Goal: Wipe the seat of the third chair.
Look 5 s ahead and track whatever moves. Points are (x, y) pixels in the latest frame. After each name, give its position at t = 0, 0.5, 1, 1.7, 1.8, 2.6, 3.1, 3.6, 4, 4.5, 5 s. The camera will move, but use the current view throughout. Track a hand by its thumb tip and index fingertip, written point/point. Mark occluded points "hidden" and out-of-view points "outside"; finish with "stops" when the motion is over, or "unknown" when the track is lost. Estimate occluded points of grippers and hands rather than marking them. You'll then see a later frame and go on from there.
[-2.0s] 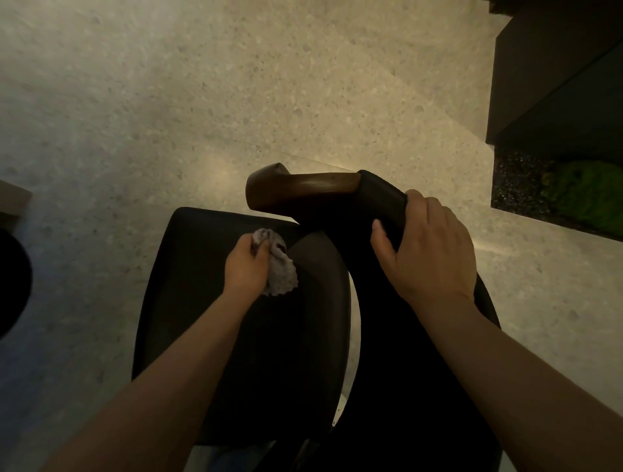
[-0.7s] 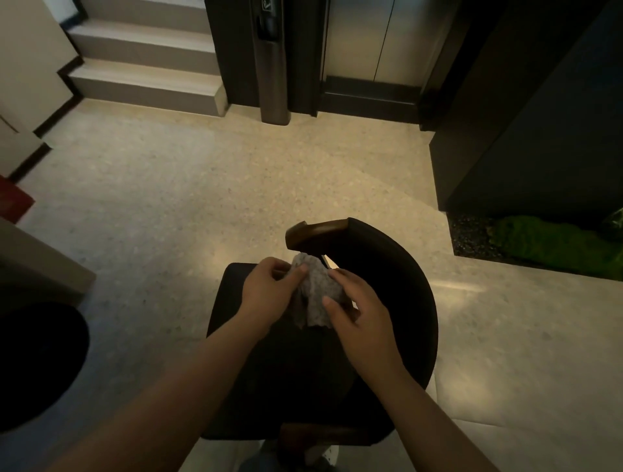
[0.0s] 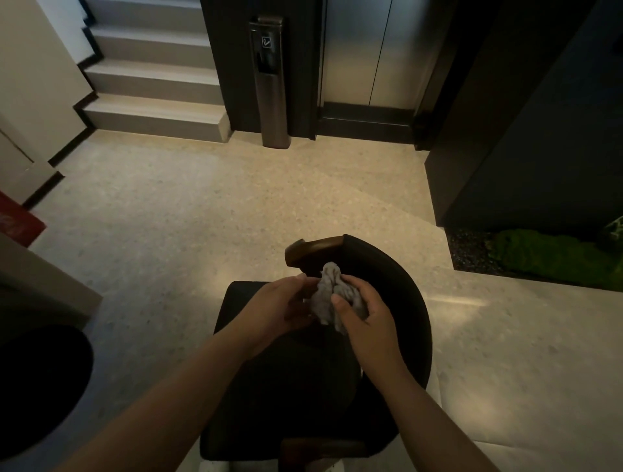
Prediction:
grey cleaning cloth: (333, 295) (264, 316) (289, 331) (306, 339) (304, 339) (319, 317) (316, 307) (331, 291) (334, 294) (311, 295) (313, 296)
left hand: (302, 277)/(323, 282) (199, 298)/(209, 296) (217, 307)/(223, 304) (249, 321)/(253, 313) (250, 325)/(254, 314) (264, 330)/(274, 295) stops
right hand: (334, 296)/(339, 273) (265, 315)/(273, 299) (285, 325)/(295, 314) (304, 330)/(313, 322) (302, 332)/(313, 322) (315, 319)/(323, 308) (313, 306)/(318, 302) (327, 293)/(334, 285) (330, 294)/(338, 287) (307, 297)/(311, 288) (310, 297)/(314, 290)

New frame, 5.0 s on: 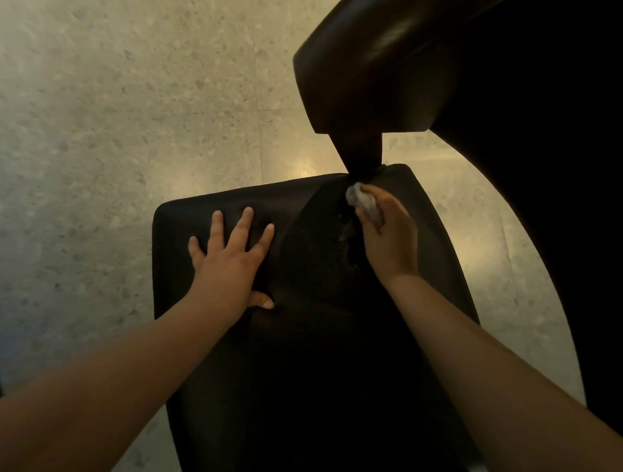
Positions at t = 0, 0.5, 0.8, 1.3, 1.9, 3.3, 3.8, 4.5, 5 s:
grey cleaning cloth: (364, 202) (341, 202) (347, 219) (316, 247) (320, 217) (300, 218) (291, 242) (331, 243) (399, 173)
left hand: (272, 299)/(271, 218) (273, 300)/(272, 219) (273, 300)/(272, 219) (272, 299)/(270, 218) (273, 299)/(268, 217) (252, 332)/(206, 234) stops
right hand: (359, 205)/(362, 188) (341, 207)/(344, 192) (350, 219)/(347, 200) (318, 254)/(308, 226) (318, 218)/(316, 196) (295, 217)/(294, 197) (295, 251)/(286, 226) (334, 252)/(334, 231) (394, 177)/(397, 167)

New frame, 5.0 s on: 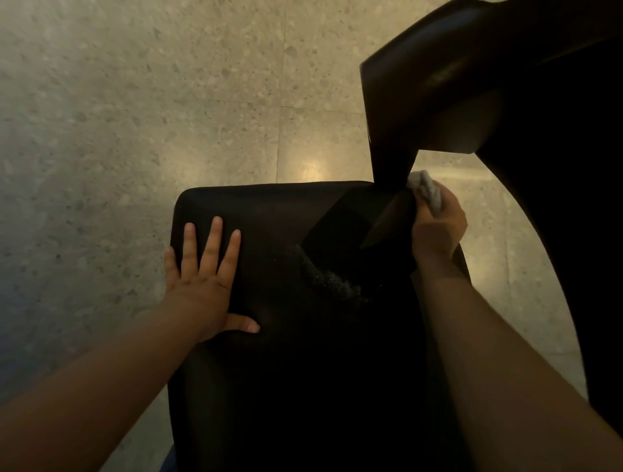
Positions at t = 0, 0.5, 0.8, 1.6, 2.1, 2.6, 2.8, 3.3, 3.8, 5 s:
grey cleaning cloth: (425, 190) (414, 214) (385, 229) (317, 267) (308, 181) (313, 177) (286, 194) (282, 168) (255, 211) (210, 263)
left hand: (266, 329)/(231, 226) (267, 331)/(232, 226) (266, 329)/(232, 226) (265, 329)/(229, 226) (265, 327)/(229, 227) (259, 331)/(213, 235) (248, 339)/(182, 254) (246, 344)/(174, 263) (247, 341)/(174, 262) (216, 349)/(161, 278)
right hand: (421, 193)/(424, 184) (410, 207)/(411, 201) (381, 235)/(387, 223) (312, 268)/(310, 249) (313, 184)/(305, 173) (311, 175)/(305, 164) (285, 194)/(278, 185) (278, 166)/(273, 159) (252, 212)/(243, 197) (207, 266)/(191, 252)

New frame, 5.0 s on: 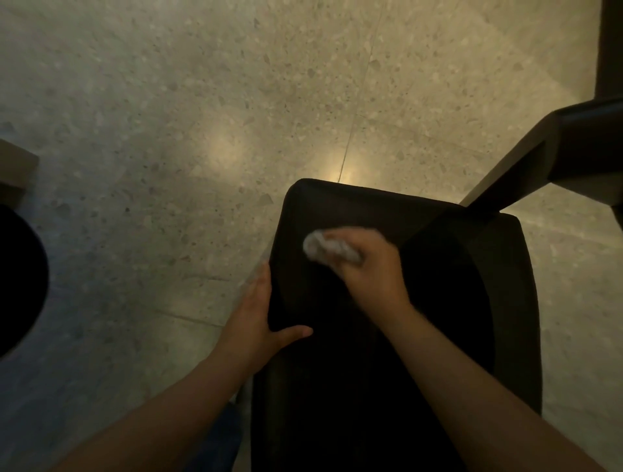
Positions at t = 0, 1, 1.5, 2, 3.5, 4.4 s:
grey cleaning cloth: (329, 249) (282, 267) (325, 250) (373, 238) (402, 318) (470, 323)
left hand: (313, 328)/(269, 253) (240, 332)/(226, 301) (256, 338)/(244, 304) (283, 339)/(276, 291) (326, 356)/(314, 293) (364, 381)/(359, 303)
right hand: (324, 252)/(316, 236) (285, 273)/(266, 258) (328, 255)/(317, 239) (375, 240)/(368, 222) (403, 319)/(395, 305) (467, 319)/(464, 307)

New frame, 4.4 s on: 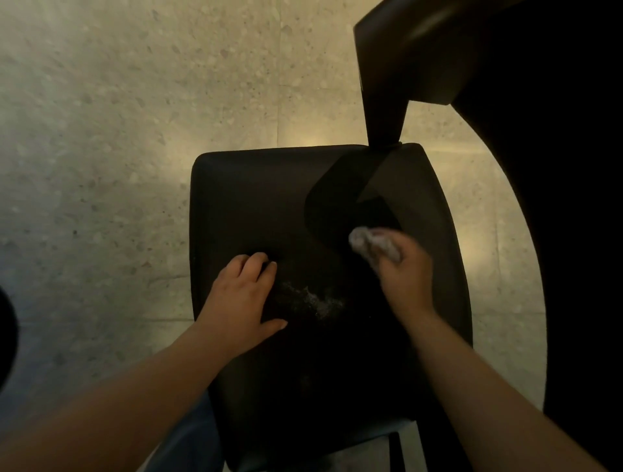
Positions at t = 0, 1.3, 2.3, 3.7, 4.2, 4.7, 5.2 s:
grey cleaning cloth: (372, 245) (383, 223) (382, 265) (380, 273) (430, 215) (425, 189) (437, 205)
left hand: (291, 320)/(278, 255) (297, 306)/(280, 251) (322, 309)/(316, 250) (321, 302)/(317, 247) (321, 302)/(317, 246) (319, 305)/(317, 248) (317, 305)/(316, 249)
right hand: (370, 242)/(363, 233) (381, 225)/(374, 212) (380, 265)/(373, 257) (380, 271)/(368, 264) (436, 213)/(428, 210) (424, 184)/(422, 179) (436, 203)/(425, 194)

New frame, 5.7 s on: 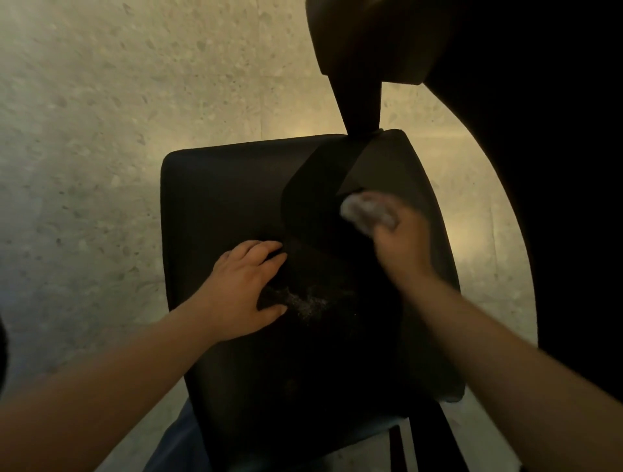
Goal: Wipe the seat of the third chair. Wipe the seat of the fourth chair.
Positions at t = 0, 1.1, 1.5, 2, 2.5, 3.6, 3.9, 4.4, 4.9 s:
grey cleaning cloth: (366, 212) (309, 245) (275, 292) (255, 241) (243, 251) (124, 353) hidden hidden hidden
left hand: (288, 308)/(290, 249) (216, 347)/(210, 291) (214, 355)/(202, 298) (194, 365)/(181, 310) (180, 369)/(164, 316) (50, 436)/(37, 362) outside unknown
right hand: (369, 215)/(360, 197) (320, 254)/(295, 232) (283, 298)/(259, 284) (262, 249)/(240, 230) (251, 259)/(231, 239) (117, 341)/(99, 326) unknown

